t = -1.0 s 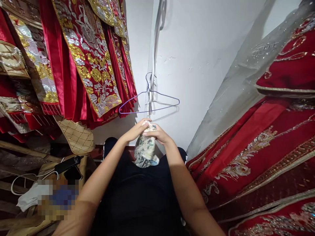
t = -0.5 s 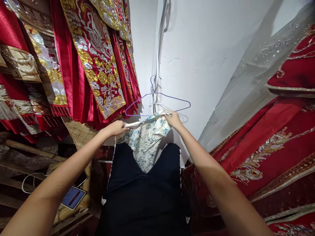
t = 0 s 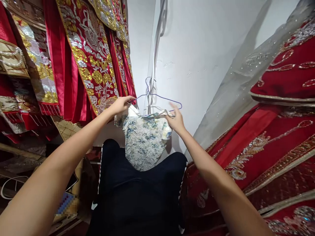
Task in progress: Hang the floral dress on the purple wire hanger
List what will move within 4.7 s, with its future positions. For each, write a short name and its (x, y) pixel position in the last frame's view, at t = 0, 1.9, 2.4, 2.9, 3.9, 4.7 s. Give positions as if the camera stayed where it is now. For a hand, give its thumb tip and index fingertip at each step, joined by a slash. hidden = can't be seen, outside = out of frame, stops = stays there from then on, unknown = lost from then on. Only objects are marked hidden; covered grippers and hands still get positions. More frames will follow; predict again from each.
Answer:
floral dress: (145, 139) (147, 152) (129, 153) (148, 129) (142, 133) (148, 130)
purple wire hanger: (153, 102) (147, 113) (143, 115) (164, 95) (154, 101) (154, 101)
left hand: (129, 106)/(136, 99) (155, 111)/(154, 104) (161, 119)/(158, 91) (119, 105)/(130, 109) (137, 146)/(130, 140) (150, 154)/(152, 154)

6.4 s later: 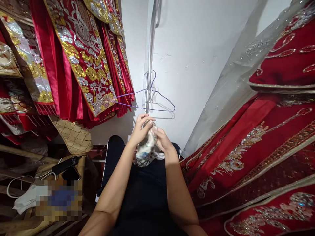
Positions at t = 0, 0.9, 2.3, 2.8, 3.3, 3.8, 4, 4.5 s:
floral dress: (146, 148) (144, 134) (145, 129) (155, 128) (119, 156) (137, 121) (139, 127) (139, 123)
purple wire hanger: (148, 98) (148, 98) (148, 95) (152, 90) (131, 112) (140, 83) (144, 90) (144, 98)
left hand: (153, 123)/(156, 122) (122, 109)/(120, 108) (128, 92)/(125, 96) (145, 94)/(141, 89) (148, 97)/(142, 109) (118, 102)/(128, 102) (126, 118)/(129, 115) (140, 135)/(137, 128)
right hand: (150, 130)/(146, 126) (166, 116)/(166, 117) (180, 102)/(168, 107) (189, 104)/(179, 105) (143, 124)/(148, 99) (157, 92)/(164, 83) (161, 99)/(168, 91) (147, 131)/(147, 137)

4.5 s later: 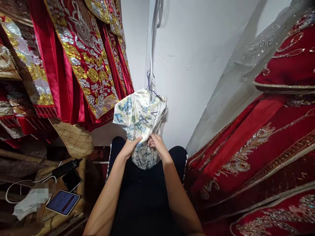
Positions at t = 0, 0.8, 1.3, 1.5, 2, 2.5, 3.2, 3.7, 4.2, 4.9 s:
floral dress: (142, 125) (142, 126) (147, 126) (148, 127) (147, 124) (143, 129) (151, 133) (144, 146) (143, 138) (148, 135)
left hand: (143, 137)/(139, 129) (140, 146)/(126, 136) (152, 144)/(153, 141) (153, 146)/(153, 148) (152, 151)/(150, 151) (147, 97)/(148, 99) (130, 126)/(128, 127) (151, 118)/(152, 119) (128, 135)/(123, 138) (125, 104)/(131, 100)
right hand: (149, 133)/(150, 138) (143, 138)/(146, 146) (152, 139)/(150, 144) (153, 136)/(151, 141) (155, 94)/(152, 98) (148, 100)/(147, 105) (152, 126)/(153, 131) (150, 119)/(143, 127) (157, 113)/(156, 114) (164, 111)/(165, 104)

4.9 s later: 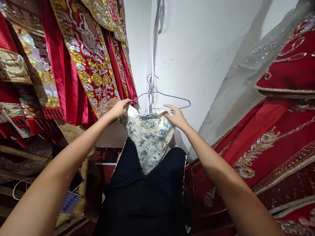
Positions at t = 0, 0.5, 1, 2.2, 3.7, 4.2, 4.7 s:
floral dress: (149, 138) (151, 130) (149, 130) (146, 131) (145, 132) (149, 128) (148, 128)
purple wire hanger: (156, 100) (151, 95) (148, 97) (162, 98) (150, 102) stops
left hand: (127, 107)/(133, 103) (126, 96)/(125, 96) (130, 97)/(129, 99) unknown
right hand: (165, 114)/(166, 107) (176, 105)/(178, 107) (191, 103)/(174, 103) (168, 115)/(178, 98) (152, 140)/(152, 143) (150, 142)/(148, 146) (158, 102)/(156, 104)

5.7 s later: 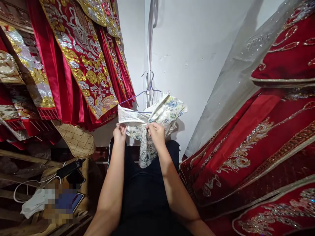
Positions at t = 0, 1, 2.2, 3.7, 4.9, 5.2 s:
floral dress: (149, 125) (149, 140) (149, 129) (163, 129) (146, 127) (141, 124)
purple wire hanger: (148, 100) (148, 100) (153, 97) (153, 91) (145, 91) (147, 98)
left hand: (121, 123)/(121, 124) (137, 142)/(133, 141) (129, 100)/(132, 98) (144, 89)/(142, 82) (137, 126)/(137, 121) (144, 135)/(138, 127)
right hand: (149, 125)/(148, 129) (161, 106)/(159, 105) (176, 109)/(179, 102) (196, 112)/(181, 108) (159, 104)/(159, 89) (139, 128)/(136, 120)

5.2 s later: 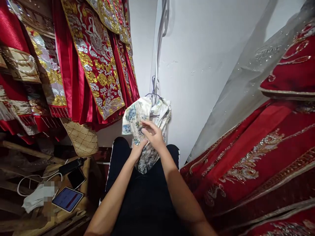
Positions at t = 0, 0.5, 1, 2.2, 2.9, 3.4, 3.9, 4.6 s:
floral dress: (145, 128) (145, 128) (145, 129) (149, 131) (145, 129) (152, 136) (153, 153) (142, 140)
left hand: (147, 139)/(141, 130) (148, 142)/(143, 134) (143, 144)/(130, 134) (150, 122)/(151, 114) (121, 93)/(123, 97) (135, 127)/(135, 130) (158, 133)/(161, 134) (124, 135)/(122, 135)
right hand: (143, 131)/(140, 124) (152, 137)/(154, 140) (154, 140)/(154, 146) (158, 99)/(155, 104) (151, 123)/(149, 128) (157, 131)/(159, 139) (161, 127)/(151, 134) (157, 112)/(157, 110)

